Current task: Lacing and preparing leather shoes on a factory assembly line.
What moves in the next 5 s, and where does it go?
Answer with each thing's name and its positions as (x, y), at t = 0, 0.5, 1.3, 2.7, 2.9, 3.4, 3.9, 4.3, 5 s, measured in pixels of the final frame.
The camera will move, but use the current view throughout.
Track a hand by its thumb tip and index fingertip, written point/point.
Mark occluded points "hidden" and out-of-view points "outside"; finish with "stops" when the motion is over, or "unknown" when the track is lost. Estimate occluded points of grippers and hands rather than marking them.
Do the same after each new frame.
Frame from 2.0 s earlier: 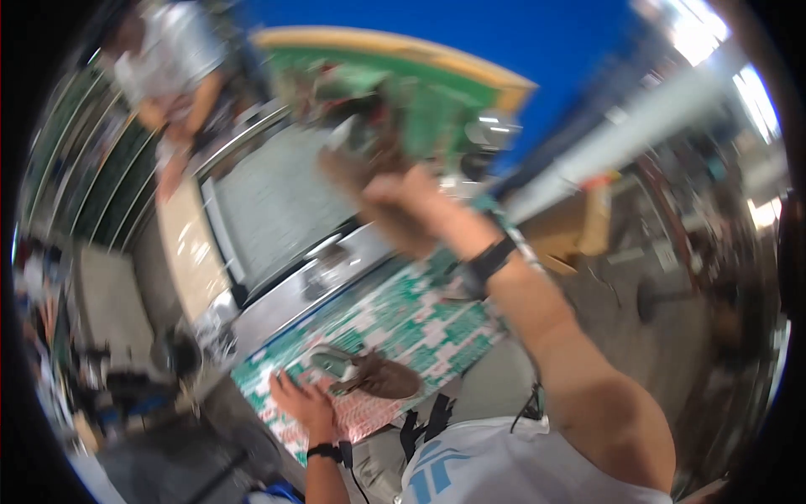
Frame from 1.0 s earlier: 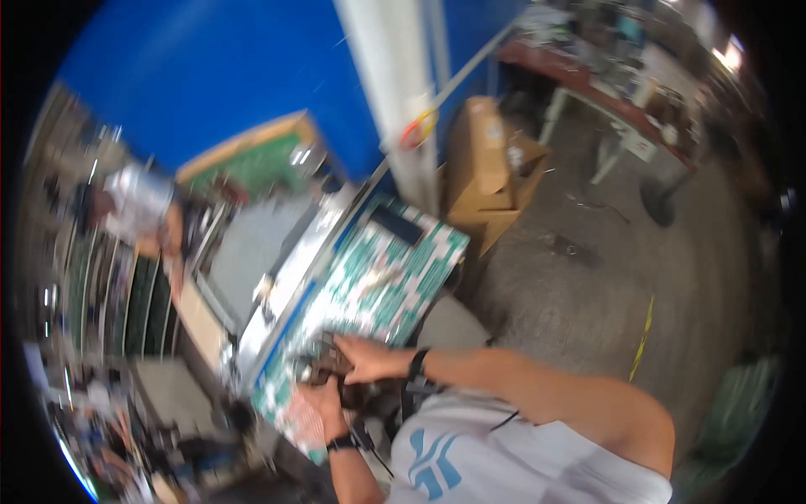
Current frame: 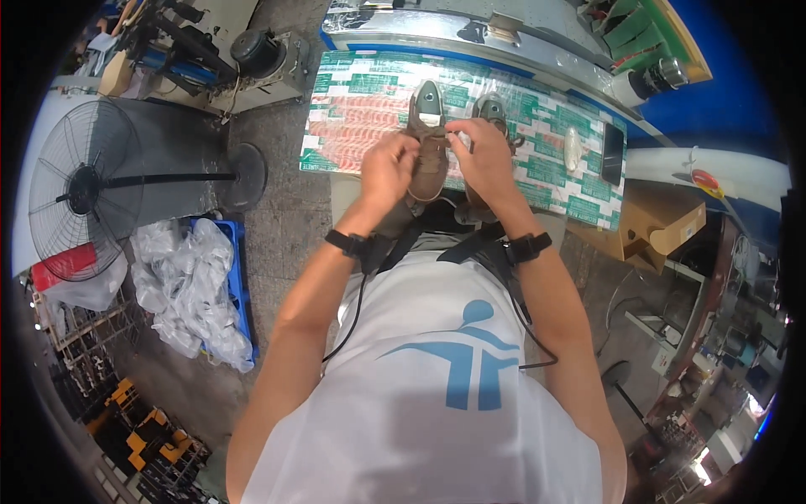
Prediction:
small white squeeze bottle with needle nozzle: (572, 150) (572, 150) (572, 150) (526, 170) (477, 165) (480, 130) (482, 129) (566, 126) (443, 172)
left hand: (409, 148)/(409, 142) (416, 160)/(415, 155) (423, 145)/(415, 126) (426, 130)/(419, 127) (430, 131)/(424, 119) (438, 139)/(438, 116) (415, 123)/(419, 122) (418, 39)/(409, 3) (433, 119)/(444, 88)
right hand: (454, 141)/(453, 132) (427, 132)/(434, 125) (482, 75)/(467, 65) (513, 170)/(509, 152) (457, 172)/(457, 160) (455, 135)/(460, 126) (470, 130)/(477, 116) (569, 109)/(557, 108) (428, 183)/(442, 137)

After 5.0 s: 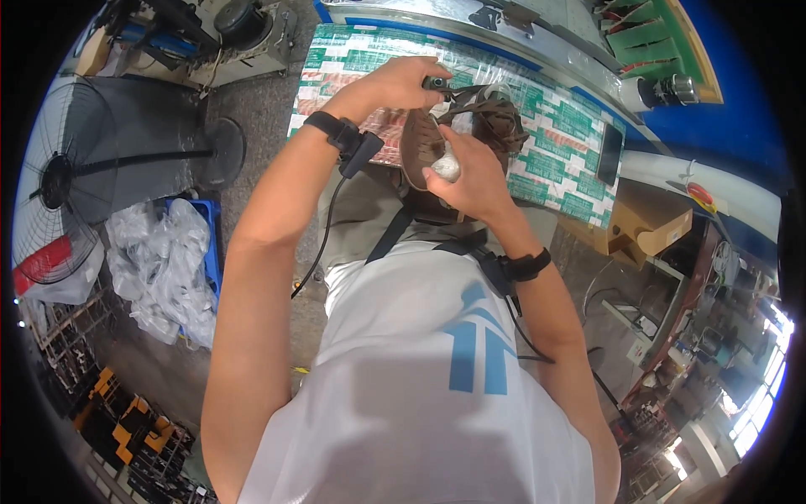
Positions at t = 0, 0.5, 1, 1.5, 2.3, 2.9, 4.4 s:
brown leather lace-up shoe: (423, 136) (425, 133) (422, 133) (424, 135) (424, 136) (426, 128) (380, 88)
small white squeeze bottle with needle nozzle: (446, 163) (442, 163) (436, 158) (462, 160) (471, 190) (530, 178) (562, 173)
left hand: (436, 104)/(449, 73) (444, 97)/(448, 78) (435, 111)/(452, 85) (437, 110)/(447, 83) (432, 104)/(443, 81) (443, 130)/(413, 79) (388, 104)/(362, 62)
right hand: (429, 173)/(447, 126) (425, 176)/(441, 126) (420, 163)/(426, 138) (444, 170)/(462, 132) (449, 203)/(471, 159) (501, 176)/(539, 146) (495, 145)/(496, 141)

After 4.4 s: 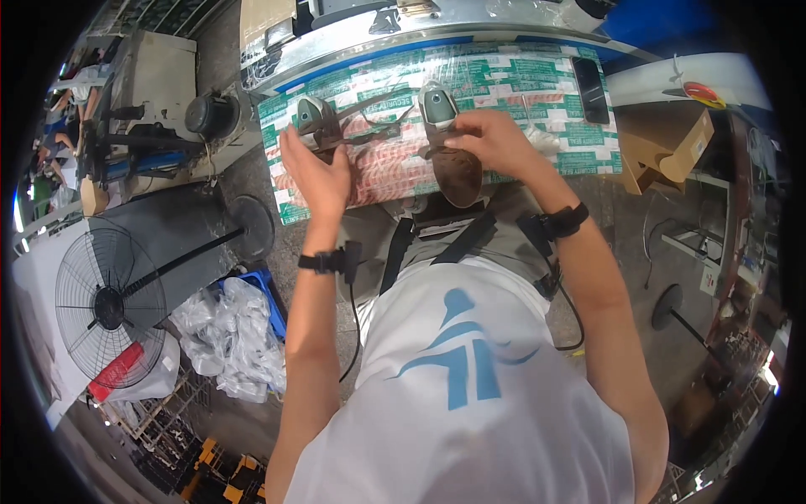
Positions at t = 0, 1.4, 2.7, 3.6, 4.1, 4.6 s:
brown leather lace-up shoe: (324, 141) (242, 12) hidden hidden hidden hidden
brown leather lace-up shoe: (451, 149) (456, 128) (435, 137) stops
left hand: (339, 150)/(294, 128) outside (419, 158)/(424, 141) (428, 163)/(428, 147) (423, 153)/(422, 140) (410, 148)/(412, 150)
right hand: (450, 143)/(451, 137) (456, 174)/(480, 127) (495, 143)/(491, 130) (459, 151)/(454, 133) (466, 128)/(458, 118) (551, 89)/(566, 67)

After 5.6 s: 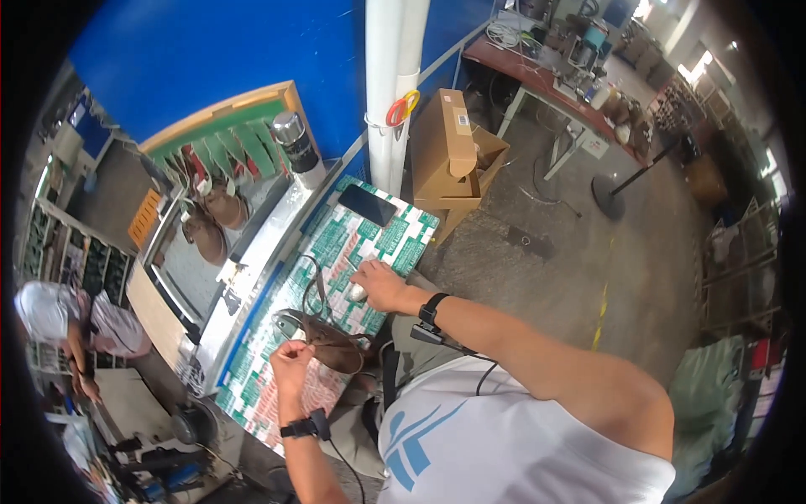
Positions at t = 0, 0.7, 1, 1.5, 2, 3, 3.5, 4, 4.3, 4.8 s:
small white squeeze bottle with needle nozzle: (359, 290) (367, 286) (367, 286) (367, 286) (373, 289) (350, 265) (372, 306) (336, 363) (329, 366) (342, 380)
left hand: (312, 348)/(307, 350) (307, 350)/(305, 349) (311, 337)/(307, 337) (315, 342)/(309, 338) (307, 341)/(305, 341) (313, 341)/(306, 340) (238, 305)/(196, 296) (302, 336)/(290, 312) stops
right hand: (371, 293)/(356, 282) (323, 335)/(312, 329) (319, 335)/(312, 329) (329, 317)/(318, 310) (374, 307)/(367, 297) (335, 271)/(331, 263) (365, 278)/(354, 294) (341, 369)/(315, 343) (333, 375)/(314, 345) (345, 388)/(326, 364)

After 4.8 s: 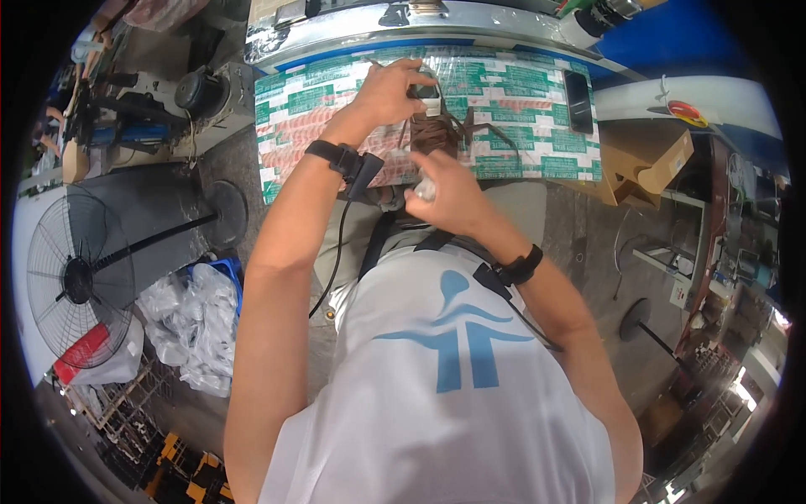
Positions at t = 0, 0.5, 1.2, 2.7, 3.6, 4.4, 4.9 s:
brown leather lace-up shoe: (432, 126) (429, 132) (428, 136) (415, 137) (384, 43) outside outside
small white squeeze bottle with needle nozzle: (426, 188) (454, 173) (499, 180) (471, 155) hidden hidden hidden
left hand: (417, 107)/(431, 83) (420, 107)/(429, 83) (451, 126)/(454, 114) (424, 112)/(416, 73) (309, 111)/(283, 95) (309, 117)/(284, 96) (308, 119)/(284, 99)
right hand: (412, 195)/(418, 156) (443, 177)/(457, 138) (483, 185)/(490, 156) (464, 165)/(474, 133) (355, 50)/(366, 14) outside outside

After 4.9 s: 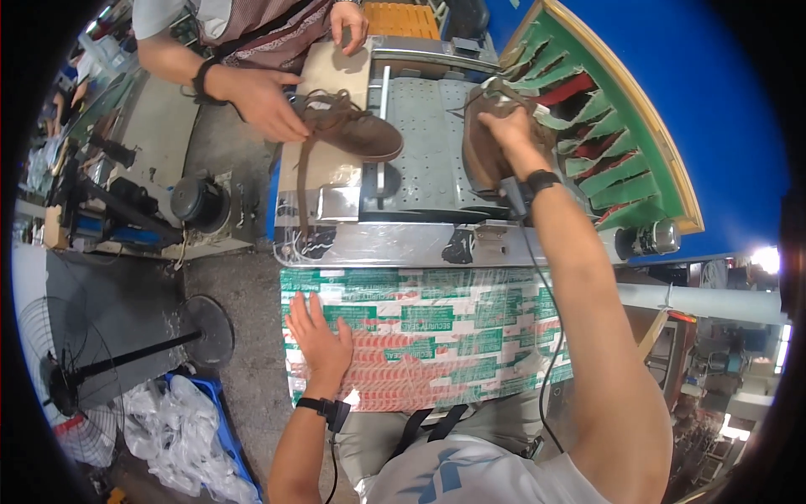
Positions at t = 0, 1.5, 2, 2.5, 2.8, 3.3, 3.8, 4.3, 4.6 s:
small white squeeze bottle with needle nozzle: hidden (525, 364) (527, 362) (529, 361) (571, 378) (599, 383) (494, 390) (471, 405) (438, 394)
brown leather lace-up shoe: (486, 145) (417, 347) (417, 347) (416, 344) (416, 346) (409, 350) (409, 365) (411, 355) (403, 330)
brown leather lace-up shoe: (542, 141) (553, 185) (499, 328) (492, 326) stops
left hand: (337, 322)/(311, 295) (335, 311)/(310, 287) (403, 349)/(386, 326) (408, 343)/(401, 341) (409, 336)/(398, 320) (363, 322)/(359, 291) (275, 308)/(261, 268) (410, 337)/(409, 333) (328, 304)/(329, 300)
right hand: (482, 113)/(506, 105) (558, 203)/(553, 182) (502, 348)/(527, 313) (533, 370)/(539, 351) (570, 383)/(569, 361) (607, 369)/(602, 361) (477, 394)/(470, 385) (475, 399)/(458, 370) (426, 407)/(432, 359)

